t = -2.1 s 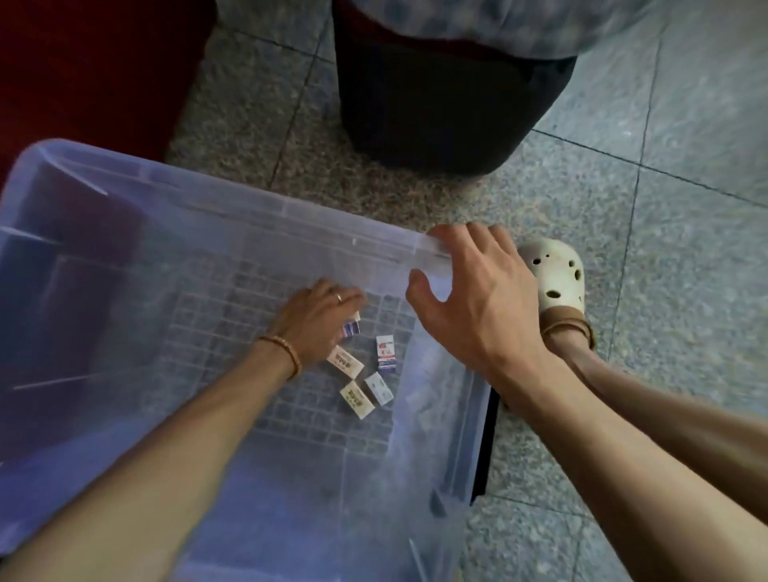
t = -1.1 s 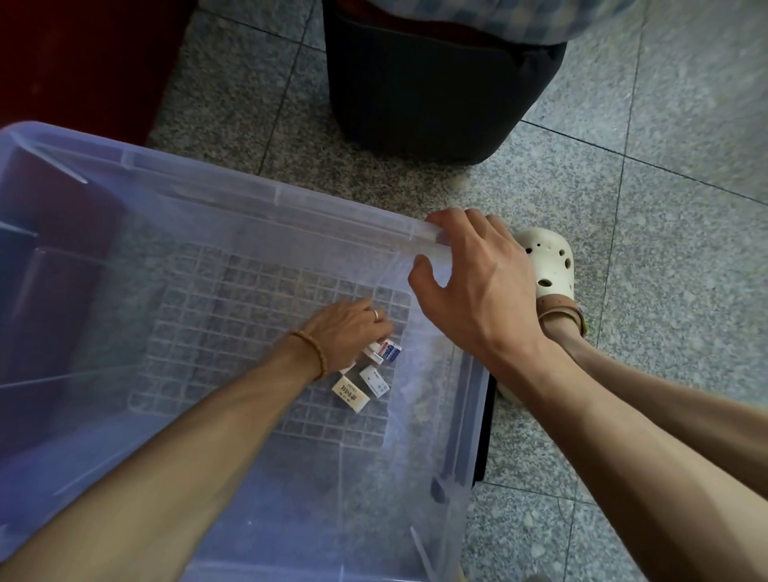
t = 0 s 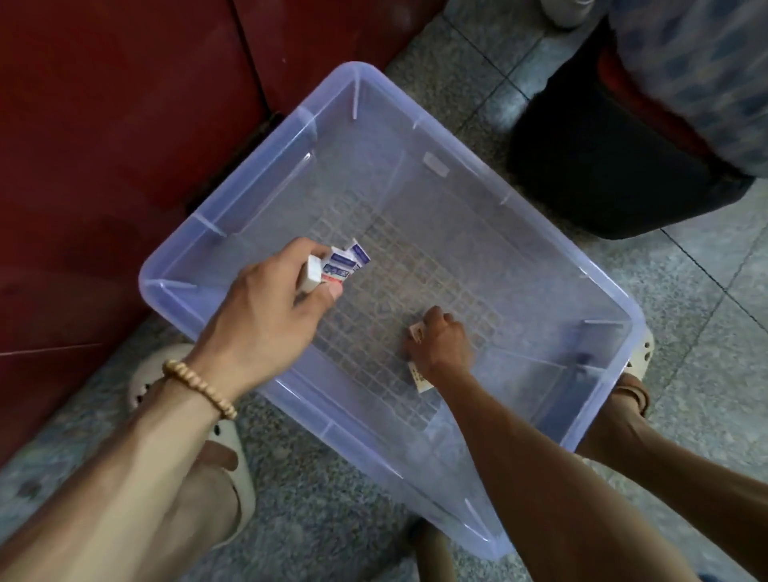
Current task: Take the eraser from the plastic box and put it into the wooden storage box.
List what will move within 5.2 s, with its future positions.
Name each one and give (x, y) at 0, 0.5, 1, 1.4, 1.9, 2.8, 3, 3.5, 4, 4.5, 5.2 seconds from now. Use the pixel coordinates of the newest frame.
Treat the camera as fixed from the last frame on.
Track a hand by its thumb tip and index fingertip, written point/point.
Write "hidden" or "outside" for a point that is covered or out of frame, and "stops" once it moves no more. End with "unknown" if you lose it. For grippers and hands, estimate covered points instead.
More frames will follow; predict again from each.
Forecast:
blue, red and white eraser: (356, 254) (341, 205) (334, 212) (316, 198) (111, 75) hidden hidden hidden hidden hidden hidden
blue, red and white eraser: (338, 266) (322, 222) (317, 229) (292, 219) (58, 172) hidden hidden hidden hidden hidden hidden
beige-sleeved eraser: (310, 274) (291, 232) (287, 238) (256, 230) outside hidden hidden hidden hidden hidden hidden
beige-sleeved eraser: (418, 332) (416, 368) (416, 361) (386, 308) (313, 190) hidden hidden hidden hidden hidden hidden
beige-sleeved eraser: (420, 377) (415, 356) (410, 331) (404, 306) (398, 173) hidden hidden hidden hidden hidden hidden
left hand: (338, 281)/(335, 258) (320, 241)/(315, 218) (315, 242)/(313, 219) (301, 231)/(299, 208) (111, 174)/(132, 106) unknown
right hand: (407, 337)/(426, 321) (412, 373)/(424, 367) (402, 367)/(417, 354) (362, 316)/(380, 307) (232, 130)/(256, 151) unknown

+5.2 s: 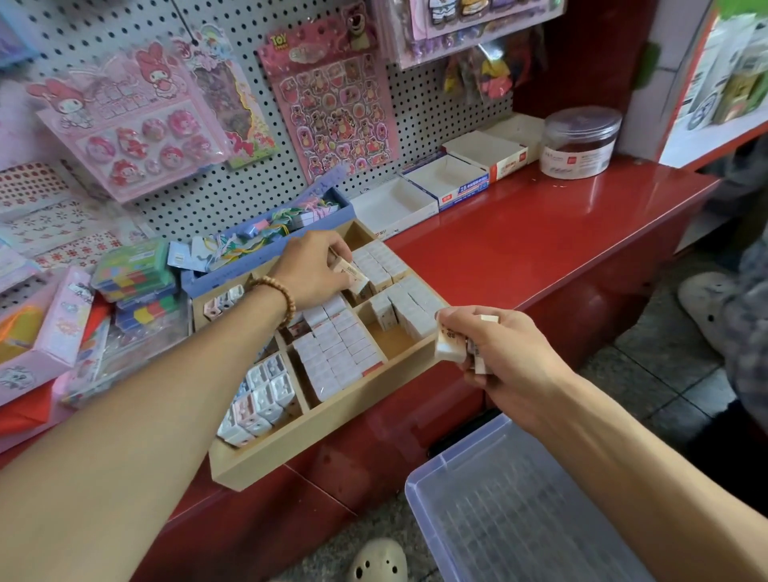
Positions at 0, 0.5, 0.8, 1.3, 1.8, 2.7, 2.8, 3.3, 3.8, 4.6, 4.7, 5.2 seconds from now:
beige-sleeved eraser: (350, 275) (360, 280) (361, 289) hidden hidden hidden hidden hidden hidden hidden hidden hidden
beige-sleeved eraser: (451, 342) (431, 330) (430, 320) (378, 268) (359, 278) (365, 288) stops
beige-sleeved eraser: (485, 340) (489, 326) (489, 323) (469, 317) (460, 304) (432, 308) (424, 308) (367, 293) (344, 280) (350, 291) stops
white eraser with pale blue sleeve: (473, 349) (478, 345) (475, 344) (472, 334) (470, 324) (449, 326) (443, 325) (435, 314) (443, 313) (430, 317) (431, 316) (420, 300)
left hand: (353, 280)/(350, 260) (369, 291)/(364, 269) (362, 268)/(356, 260) (370, 271)/(373, 260) (365, 282)/(365, 269) (371, 290)/(366, 281) (370, 273)/(371, 267) (353, 293)/(358, 280) (341, 276)/(346, 266) (342, 278)/(355, 272) (346, 281)/(355, 278) (354, 277)/(351, 281)
right hand: (436, 317)/(431, 328) (437, 308)/(433, 315) (438, 303)/(438, 306) (475, 270)/(445, 290) (454, 313)/(446, 300) (430, 308)/(419, 296) (424, 310)/(413, 296) (419, 308)/(419, 294) (430, 307)/(427, 293) (421, 307)/(422, 297) (420, 306)/(422, 297) (424, 303)/(430, 298)

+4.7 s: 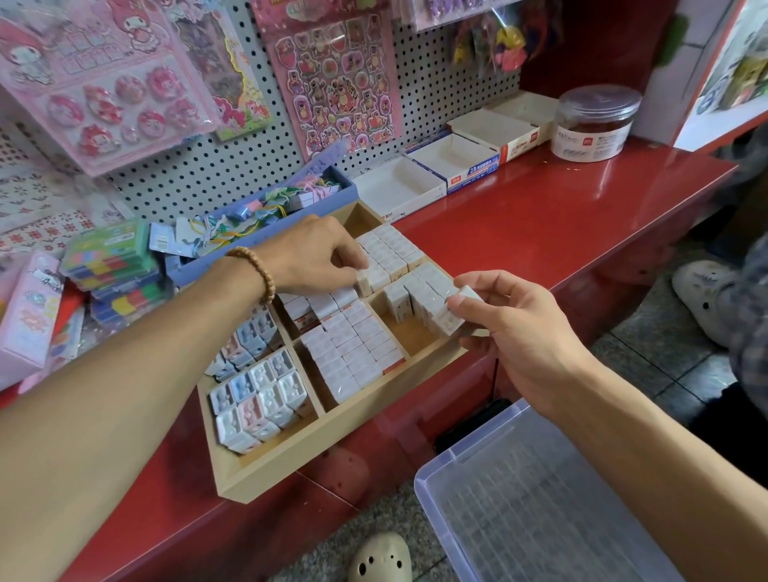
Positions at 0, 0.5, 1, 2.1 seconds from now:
white eraser with pale blue sleeve: (460, 308) (449, 290) (440, 274) (408, 296)
left hand: (358, 269)/(366, 265) (366, 264)/(363, 269) (441, 278)/(440, 254) (421, 303)/(416, 284)
right hand: (447, 297)/(449, 287) (453, 293)/(460, 288) (449, 291)/(459, 296) (511, 296)/(513, 302)

